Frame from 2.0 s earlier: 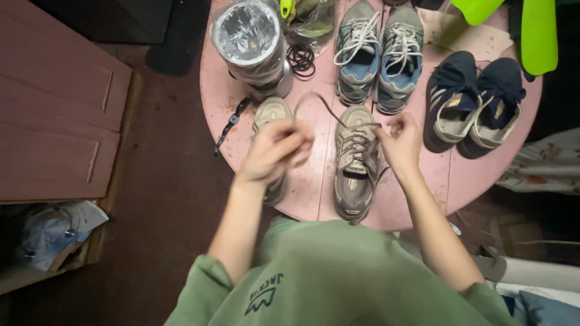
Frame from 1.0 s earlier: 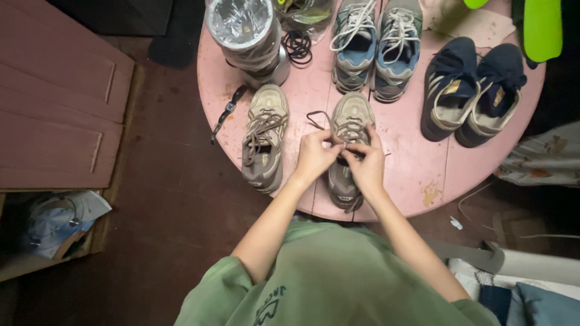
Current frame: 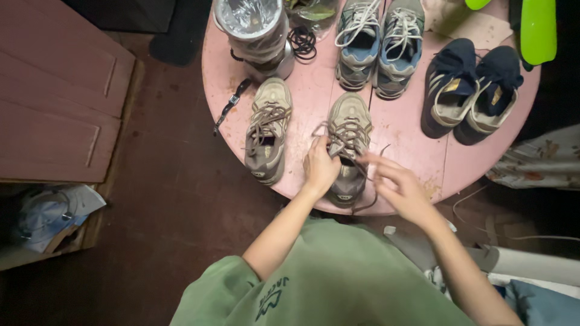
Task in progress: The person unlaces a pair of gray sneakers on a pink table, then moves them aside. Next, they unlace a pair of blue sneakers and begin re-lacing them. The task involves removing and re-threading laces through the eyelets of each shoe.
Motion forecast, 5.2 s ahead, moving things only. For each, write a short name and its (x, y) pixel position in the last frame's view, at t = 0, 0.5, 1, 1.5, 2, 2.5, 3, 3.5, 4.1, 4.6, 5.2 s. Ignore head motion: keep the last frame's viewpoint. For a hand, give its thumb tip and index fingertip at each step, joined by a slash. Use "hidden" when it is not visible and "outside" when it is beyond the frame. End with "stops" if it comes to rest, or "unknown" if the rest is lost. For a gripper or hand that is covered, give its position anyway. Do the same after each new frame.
beige and gray sneaker: (348, 149) (346, 151) (348, 152) (347, 150) (347, 152) (348, 149) (349, 154) (351, 153) (349, 151) (346, 151) (343, 136)
brown shoelace: (348, 140) (353, 153) (349, 143) (346, 136) (349, 137) (348, 139) (353, 146) (354, 145) (350, 142) (349, 140) (350, 135)
left hand: (334, 156)/(329, 140) (331, 158)/(329, 132) (342, 146)/(340, 140) (339, 138)/(339, 130) (344, 140)/(341, 136) (333, 152)/(335, 139) (340, 153)/(345, 140) (340, 158)/(348, 143) (336, 173)/(335, 170) (341, 161)/(334, 128) (365, 173)/(367, 169)
right hand: (375, 186)/(381, 188) (544, 242)/(541, 268) (360, 149)/(360, 137) (353, 141)/(350, 135) (353, 144)/(356, 138) (348, 158)/(350, 152) (353, 180)/(357, 176) (357, 159)/(365, 152) (356, 155)/(366, 153) (349, 155)/(369, 132) (361, 174)/(357, 161)

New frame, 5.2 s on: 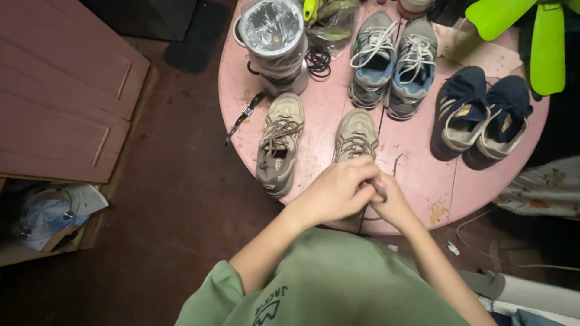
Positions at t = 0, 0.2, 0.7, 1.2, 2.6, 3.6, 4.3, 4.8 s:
left hand: (372, 188)/(374, 184) (381, 191)/(380, 186) (333, 146)/(357, 146) (328, 116)/(335, 110) (339, 162)/(336, 154) (339, 168)/(336, 160) stops
right hand: (366, 190)/(362, 176) (376, 182)/(378, 181) (372, 162)/(366, 157) (363, 168)/(369, 162) (343, 163)/(345, 163) (343, 165)/(343, 163) (347, 164)/(355, 157) (348, 166)/(349, 158)

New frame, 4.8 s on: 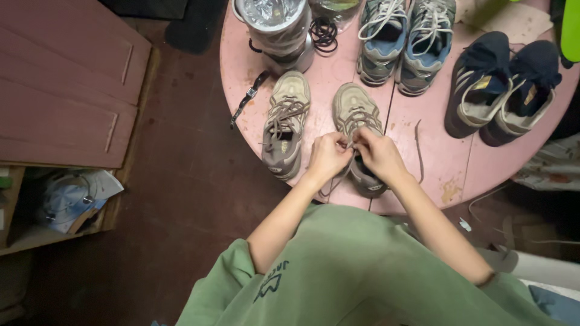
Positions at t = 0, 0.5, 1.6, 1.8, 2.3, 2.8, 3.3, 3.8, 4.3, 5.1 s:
beige and gray sneaker: (360, 137) (361, 139) (366, 137) (367, 135) (367, 138) (366, 137) (366, 138) (367, 139) (365, 138) (372, 140)
brown shoelace: (357, 129) (360, 131) (369, 125) (366, 123) (368, 125) (366, 125) (365, 124) (365, 127) (369, 126) (390, 125)
left hand: (351, 149)/(347, 143) (349, 149)/(348, 139) (350, 134)/(347, 132) (332, 114)/(331, 113) (342, 140)/(353, 120) (338, 131)/(338, 130) (333, 125)/(342, 115) (321, 115)/(324, 112) (346, 141)/(343, 115) (385, 127)/(391, 128)
right hand: (360, 146)/(360, 137) (356, 147)/(362, 132) (357, 142)/(359, 133) (354, 142)/(357, 134) (355, 143)/(359, 134) (353, 142)/(358, 135) (356, 143)/(362, 130) (374, 145)/(377, 135) (376, 154)/(387, 151) (424, 133)/(422, 140)

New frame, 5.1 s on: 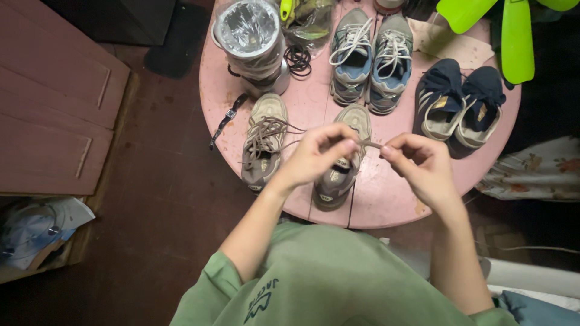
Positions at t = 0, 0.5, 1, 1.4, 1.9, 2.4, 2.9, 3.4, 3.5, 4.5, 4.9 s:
brown shoelace: (356, 144) (348, 145) (341, 145) (346, 146) stops
left hand: (352, 146)/(357, 147) (327, 142)/(330, 129) (303, 126)/(305, 124) (343, 161)/(344, 160) (346, 161)/(345, 161) (348, 161)/(347, 160) (349, 162)/(349, 160) (348, 170)/(348, 157) (346, 170)/(346, 154) (334, 168)/(318, 154) (334, 162)/(329, 156)
right hand: (386, 151)/(385, 157) (392, 150)/(392, 149) (361, 158)/(367, 153) (351, 166)/(360, 157) (352, 165)/(359, 157) (354, 165)/(359, 159) (354, 165)/(359, 160) (362, 158)/(363, 156) (364, 157)/(365, 157) (425, 147)/(441, 134) (371, 161)/(371, 157)

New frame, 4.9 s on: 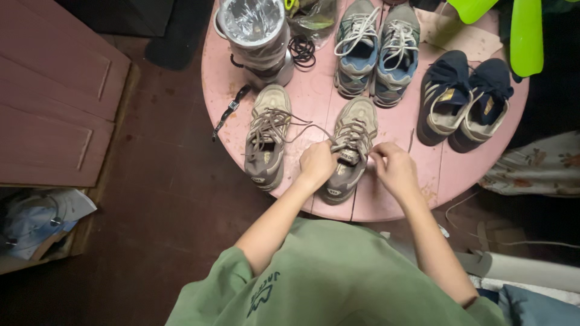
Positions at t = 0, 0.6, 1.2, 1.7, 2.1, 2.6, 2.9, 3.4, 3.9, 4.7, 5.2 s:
brown shoelace: (352, 139) (353, 139) (358, 128) (352, 134) (356, 137) (350, 133) (348, 141) (348, 142) (349, 143) (355, 133) (354, 134)
left hand: (337, 155)/(332, 148) (337, 143)/(336, 136) (358, 131)/(364, 133) (350, 147)/(350, 122) (365, 147)/(359, 132) (290, 101)/(300, 109) (269, 124)/(280, 125) (328, 150)/(335, 129) (325, 144)/(323, 142) (347, 122)/(354, 114) (353, 124)/(358, 119)
right hand: (376, 153)/(375, 149) (402, 152)/(400, 158) (375, 124)/(364, 117) (359, 141)/(360, 140) (368, 133)/(370, 133) (403, 144)/(404, 141) (432, 156)/(435, 158) (369, 153)/(365, 141) (375, 156)/(377, 153) (378, 120)/(370, 117) (362, 130)/(375, 113)

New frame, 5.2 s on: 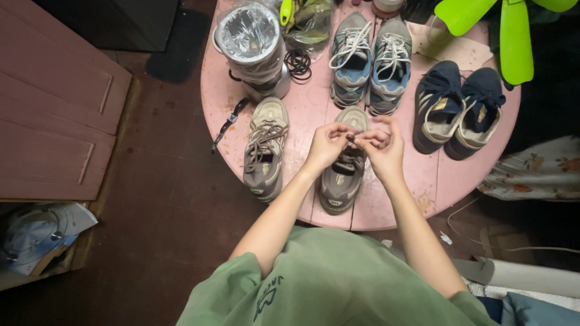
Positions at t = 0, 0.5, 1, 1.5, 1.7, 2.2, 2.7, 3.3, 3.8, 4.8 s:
left hand: (350, 135)/(355, 130) (351, 133)/(346, 129) (355, 146)/(352, 131) (327, 138)/(325, 134) (308, 142)/(308, 144) (305, 138)/(311, 141) (316, 138)/(321, 135) (322, 135)/(328, 137) (324, 137)/(328, 140) (343, 137)/(344, 132)
right hand: (359, 140)/(371, 123) (360, 142)/(362, 136) (365, 141)/(369, 136) (388, 145)/(389, 138) (392, 158)/(394, 152) (388, 163)/(389, 162) (388, 155)/(382, 152) (398, 139)/(392, 138) (382, 142)/(382, 134) (358, 145)/(354, 138)

